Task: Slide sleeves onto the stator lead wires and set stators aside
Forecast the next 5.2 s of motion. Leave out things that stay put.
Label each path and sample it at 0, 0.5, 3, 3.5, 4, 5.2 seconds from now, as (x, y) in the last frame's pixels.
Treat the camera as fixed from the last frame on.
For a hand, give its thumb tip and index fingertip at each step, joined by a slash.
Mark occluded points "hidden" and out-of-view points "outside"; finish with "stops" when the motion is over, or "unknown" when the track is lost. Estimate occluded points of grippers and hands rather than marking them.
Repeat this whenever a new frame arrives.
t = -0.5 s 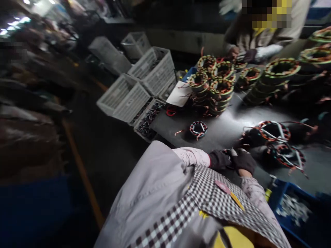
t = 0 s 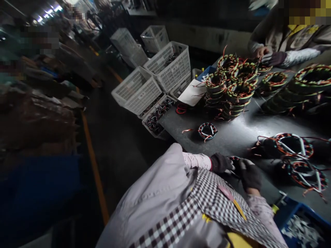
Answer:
black stator with sleeved leads: (234, 166) (233, 167) (202, 144) (196, 126) stops
black stator with white sleeves and orange wires: (291, 148) (291, 148) (291, 148) (283, 147) (249, 166) (248, 174)

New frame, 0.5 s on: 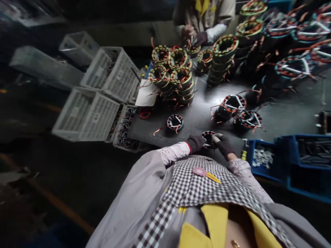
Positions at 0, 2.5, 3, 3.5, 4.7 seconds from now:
black stator with sleeved leads: (208, 139) (178, 135) (164, 121) stops
black stator with white sleeves and orange wires: (232, 106) (232, 106) (231, 106) (217, 133) (217, 140)
left hand: (205, 143)/(204, 143) (180, 142)/(180, 137) (176, 121)/(177, 117) (214, 132)/(211, 124) (213, 150)/(213, 143)

